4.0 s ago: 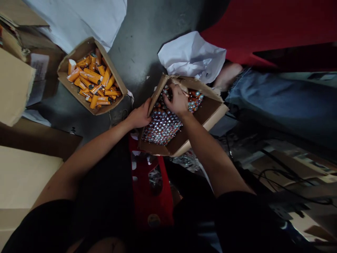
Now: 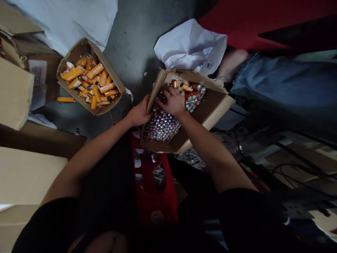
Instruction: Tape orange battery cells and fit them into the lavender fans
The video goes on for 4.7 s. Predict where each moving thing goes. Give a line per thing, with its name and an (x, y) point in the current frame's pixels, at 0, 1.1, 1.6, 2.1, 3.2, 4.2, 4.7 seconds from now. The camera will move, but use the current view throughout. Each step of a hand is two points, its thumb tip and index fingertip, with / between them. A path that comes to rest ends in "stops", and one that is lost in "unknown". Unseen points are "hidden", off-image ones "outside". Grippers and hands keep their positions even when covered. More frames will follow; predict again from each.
orange battery cell: (66, 100) (64, 101) (79, 97) hidden hidden hidden hidden
handful of orange battery cells: hidden hidden (172, 91) (177, 99) hidden hidden hidden
left hand: (149, 115)/(149, 95) (84, 99)/(79, 98) (88, 96)/(88, 92) (100, 98)/(92, 87) (106, 97)/(96, 86) (107, 97)/(99, 88) (103, 95)/(94, 82)
right hand: (155, 100)/(160, 92) (156, 105)/(160, 101) (159, 96)/(163, 89) (176, 90)/(168, 84) (163, 101)/(168, 89) unknown

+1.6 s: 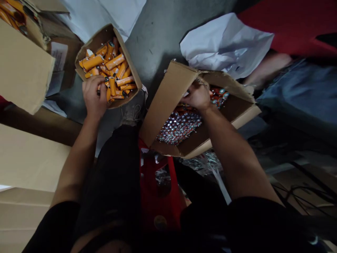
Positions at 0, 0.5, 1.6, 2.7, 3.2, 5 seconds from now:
handful of orange battery cells: (191, 91) (201, 101) hidden hidden hidden hidden
left hand: (104, 86)/(104, 82) (116, 90)/(109, 78) (122, 89)/(113, 77) (124, 90)/(115, 79) (121, 87)/(111, 72) unknown
right hand: (175, 95)/(181, 88) (202, 91)/(192, 83) (179, 101)/(186, 89) unknown

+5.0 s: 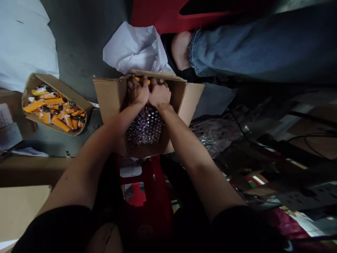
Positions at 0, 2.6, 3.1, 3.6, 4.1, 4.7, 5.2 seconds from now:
large bunch of orange battery cells: hidden (140, 113) (138, 115) (138, 116) (137, 117) (138, 131) (51, 111)

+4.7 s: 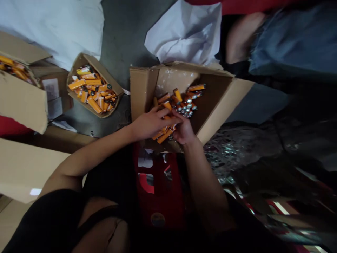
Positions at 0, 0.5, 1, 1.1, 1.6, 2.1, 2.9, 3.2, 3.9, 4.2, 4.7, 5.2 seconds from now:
small cardboard tray: (94, 86) (94, 86) (92, 90) (93, 89) (91, 108) hidden hidden hidden hidden hidden hidden hidden
large bunch of orange battery cells: (166, 123) (87, 89) hidden hidden hidden hidden hidden hidden hidden hidden hidden hidden
left hand: (160, 127)/(178, 120) (100, 100)/(84, 80) (76, 107)/(82, 102) (84, 103)/(90, 103) (47, 127)/(58, 133) unknown
right hand: (168, 110)/(160, 109) (91, 93)/(93, 82) (113, 93)/(110, 84) (113, 92)/(110, 83) (130, 120)/(120, 100) unknown

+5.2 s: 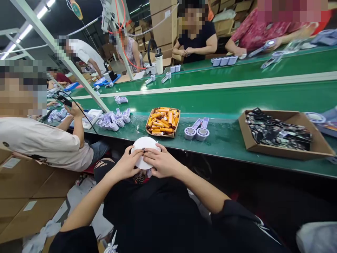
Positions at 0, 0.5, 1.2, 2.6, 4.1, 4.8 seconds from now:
white tape roll: (145, 152) (135, 124) (145, 129) (137, 118) (137, 118) (136, 128)
orange battery cell: hidden hidden (159, 110) (201, 99) (169, 104) (166, 95)
lavender handheld fan: hidden hidden (119, 94) (132, 98) (166, 102) (162, 95)
left hand: (139, 166)/(145, 153) (140, 138)/(137, 128) (143, 141)/(147, 131) (130, 101)/(132, 99) (170, 102)/(171, 103) (132, 141)/(137, 133)
right hand: (151, 168)/(141, 162) (156, 162)/(158, 168) (162, 116)/(165, 113) (210, 109)/(226, 102) (168, 108)/(169, 108) (154, 134)/(154, 133)

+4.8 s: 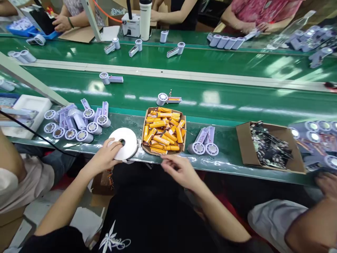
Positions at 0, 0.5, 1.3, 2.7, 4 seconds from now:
white tape roll: (123, 143) (126, 139) (134, 136) (131, 138) (131, 138)
lavender handheld fan: (110, 78) (110, 78) (110, 78) (137, 88) (153, 96)
left hand: (118, 159)/(124, 148) (123, 152)/(127, 141) (126, 149)/(139, 138) (135, 88)/(140, 89) (155, 94)/(157, 94)
right hand: (161, 166)/(157, 159) (149, 155)/(148, 146) (156, 143)/(156, 128) unknown

